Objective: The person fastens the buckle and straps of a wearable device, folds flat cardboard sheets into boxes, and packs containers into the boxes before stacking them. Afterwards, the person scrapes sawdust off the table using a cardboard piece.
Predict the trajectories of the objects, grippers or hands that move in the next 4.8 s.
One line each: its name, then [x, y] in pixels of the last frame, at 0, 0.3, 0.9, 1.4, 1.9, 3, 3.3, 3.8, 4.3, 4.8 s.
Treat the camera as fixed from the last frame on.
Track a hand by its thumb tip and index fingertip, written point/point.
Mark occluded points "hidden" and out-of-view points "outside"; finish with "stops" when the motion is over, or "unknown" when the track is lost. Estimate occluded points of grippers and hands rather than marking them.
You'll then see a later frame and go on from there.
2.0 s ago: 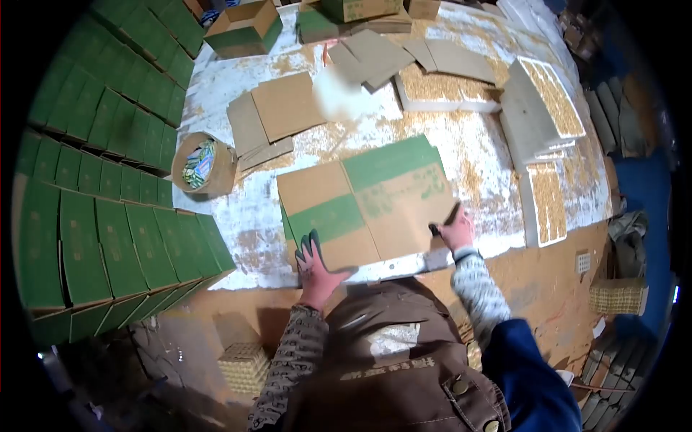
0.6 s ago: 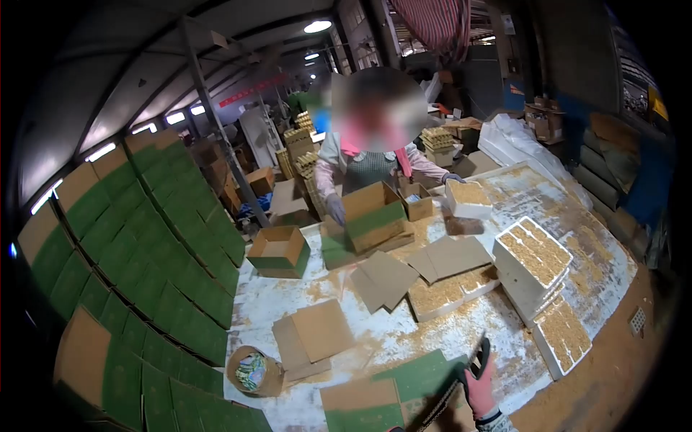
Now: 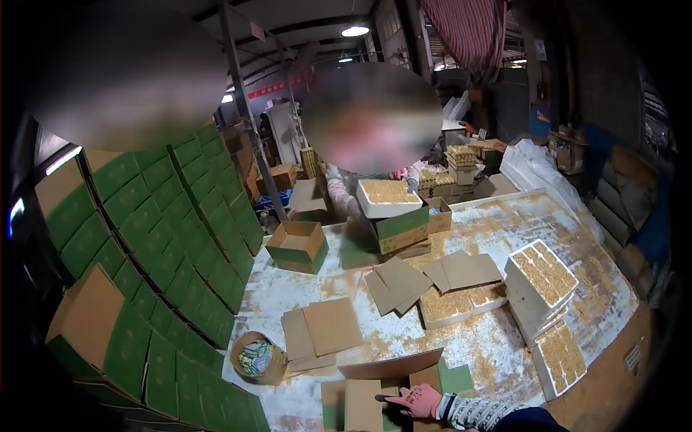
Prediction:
green and brown cardboard box: [391, 397] [395, 399] [376, 411] [375, 415] [399, 411] [398, 421] [398, 421] [398, 421] [398, 421] [404, 409]
white foam tray with sawdust: [541, 274] [541, 274] [541, 274] [541, 282] [492, 319] [397, 414] [397, 414] [397, 414] [397, 414] hidden
brown cardboard sheet: [333, 326] [333, 326] [333, 326] [333, 326] [333, 326] [333, 326] [351, 317] [359, 321] [359, 366] [394, 409]
round cardboard tub of packets: [257, 357] [257, 357] [257, 357] [257, 357] [257, 357] [259, 356] [294, 360] stops
left hand: outside/[372, 426] [362, 411]/[349, 389] [324, 400]/[331, 388] [335, 403]/[332, 395] [345, 397]/[343, 395] [283, 369]/[275, 361] [309, 377]/[304, 370] [294, 363]/[282, 360] [357, 418]/[352, 401] [354, 418]/[345, 403]
right hand: [402, 409]/[383, 396] [416, 343]/[424, 321] [445, 424]/[451, 399] [557, 301]/[556, 303] [528, 349]/[528, 335] [318, 336]/[332, 323] [338, 333]/[343, 322] [351, 343]/[358, 321] [396, 385]/[381, 381] [456, 394]/[455, 370]

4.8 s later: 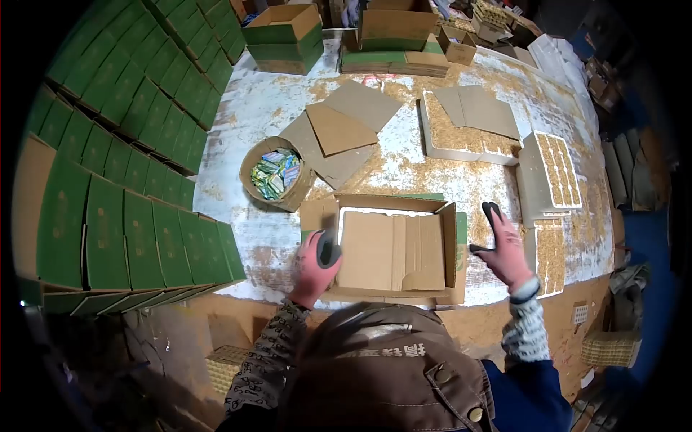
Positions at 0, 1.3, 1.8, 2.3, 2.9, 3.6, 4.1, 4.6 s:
green and brown cardboard box: [391, 248] [198, 18] hidden hidden hidden hidden hidden hidden
green and brown cardboard box: [460, 248] [460, 248] [460, 248] [380, 261] [460, 256] [457, 272] [423, 243] [436, 251]
right hand: [466, 250]/[471, 217] [336, 103]/[296, 78] unknown

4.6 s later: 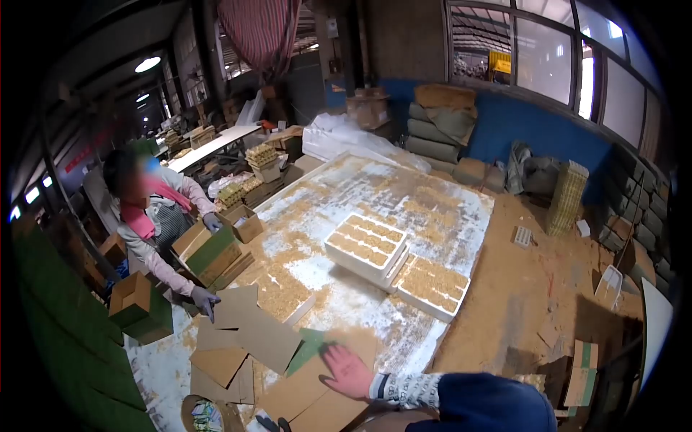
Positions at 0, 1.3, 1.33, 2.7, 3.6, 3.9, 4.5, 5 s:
green and brown cardboard box: [314, 397] [307, 395] [307, 394] [290, 420] [305, 419] [280, 413] hidden hidden
white foam tray with sawdust: [365, 243] [340, 280] [332, 293] [286, 420] hidden hidden hidden hidden
gray-brown cardboard sheet: [268, 338] [268, 338] [268, 338] [256, 332] [299, 425] hidden hidden hidden
left hand: [291, 419]/[267, 404] [265, 408]/[265, 406] [265, 407]/[266, 406] [205, 420]/[195, 421] outside/[263, 430] outside unknown
right hand: [325, 372]/[324, 351] [397, 292]/[392, 278] [394, 306]/[389, 288] [277, 333]/[270, 320] [326, 397]/[325, 383] [302, 386]/[300, 381] unknown

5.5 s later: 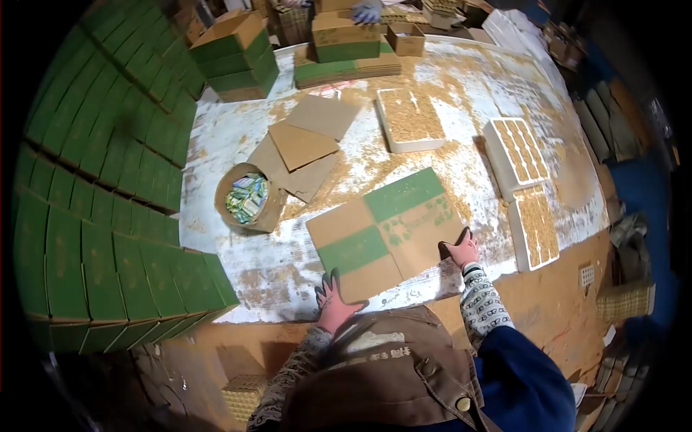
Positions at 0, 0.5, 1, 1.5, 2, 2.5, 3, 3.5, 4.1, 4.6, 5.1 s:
green and brown cardboard box: [384, 235] [384, 232] [414, 258] [373, 257] [382, 264] [366, 262] [365, 260] [369, 294] [370, 261] stops
white foam tray with sawdust: [535, 227] [535, 227] [535, 227] [535, 227] [535, 227] [535, 227] [522, 200] [378, 236] [371, 260] [371, 260] hidden
gray-brown cardboard sheet: [297, 173] [297, 173] [297, 173] [297, 173] [297, 173] [297, 173] [297, 173] [297, 173] [297, 173] [289, 154] [361, 235]
left hand: [362, 300]/[328, 269] [318, 289]/[322, 260] [358, 338]/[369, 311] [346, 326]/[361, 286] [336, 268]/[324, 241] [324, 253]/[314, 233] [321, 247]/[312, 233] [306, 237]/[309, 232] [254, 219]/[246, 215] [233, 204]/[224, 206] [322, 272]/[309, 248]
right hand: [446, 243]/[468, 230] [481, 214]/[484, 206] [455, 211]/[479, 191] [384, 256]/[372, 237] [427, 248]/[449, 223] [526, 253]/[537, 251] [534, 222]/[542, 229] [431, 249]/[432, 217] [333, 189]/[342, 173] [309, 161]/[311, 157] [403, 267]/[403, 260]

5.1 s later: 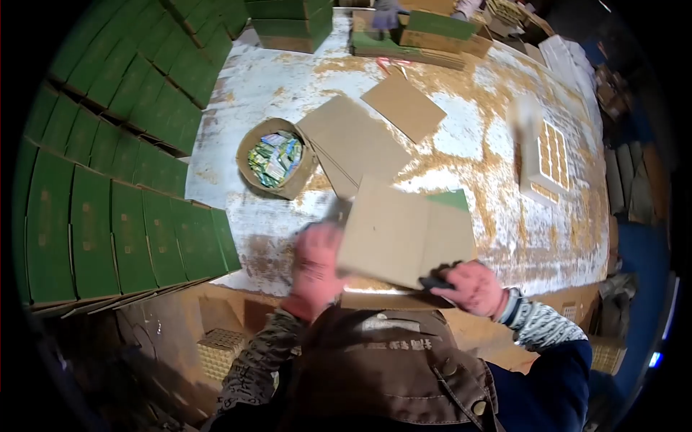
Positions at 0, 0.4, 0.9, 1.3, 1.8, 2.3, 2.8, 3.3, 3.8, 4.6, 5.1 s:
green and brown cardboard box: hidden hidden hidden hidden hidden hidden hidden [51, 202] [39, 254] [43, 216] hidden
green and brown cardboard box: [395, 289] [395, 289] [379, 269] hidden hidden hidden hidden hidden hidden hidden hidden
gray-brown cardboard sheet: [405, 238] [401, 256] hidden hidden hidden hidden hidden hidden hidden hidden hidden
stack of green cardboard boxes: [146, 243] [146, 243] [146, 243] [146, 243] [146, 243] [146, 243] [146, 243] [128, 230] [118, 251] [119, 236] [70, 253]
left hand: [353, 266]/[346, 237] [352, 268]/[352, 247] [308, 259]/[319, 250] unknown
right hand: [440, 282]/[441, 274] [468, 262]/[474, 232] [453, 211]/[440, 188] unknown

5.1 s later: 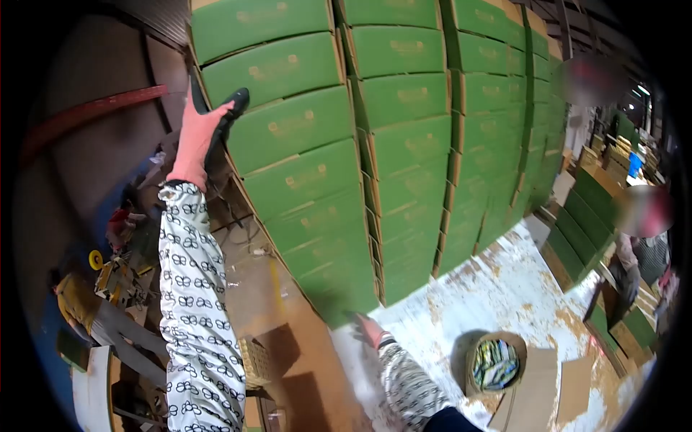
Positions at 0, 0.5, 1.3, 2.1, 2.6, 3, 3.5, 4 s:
stack of green cardboard boxes: [319, 232] [338, 253] stops
left hand: [230, 101]/[209, 76] [219, 90]/[216, 79] outside outside outside outside outside outside
right hand: [354, 317]/[351, 314] outside unknown

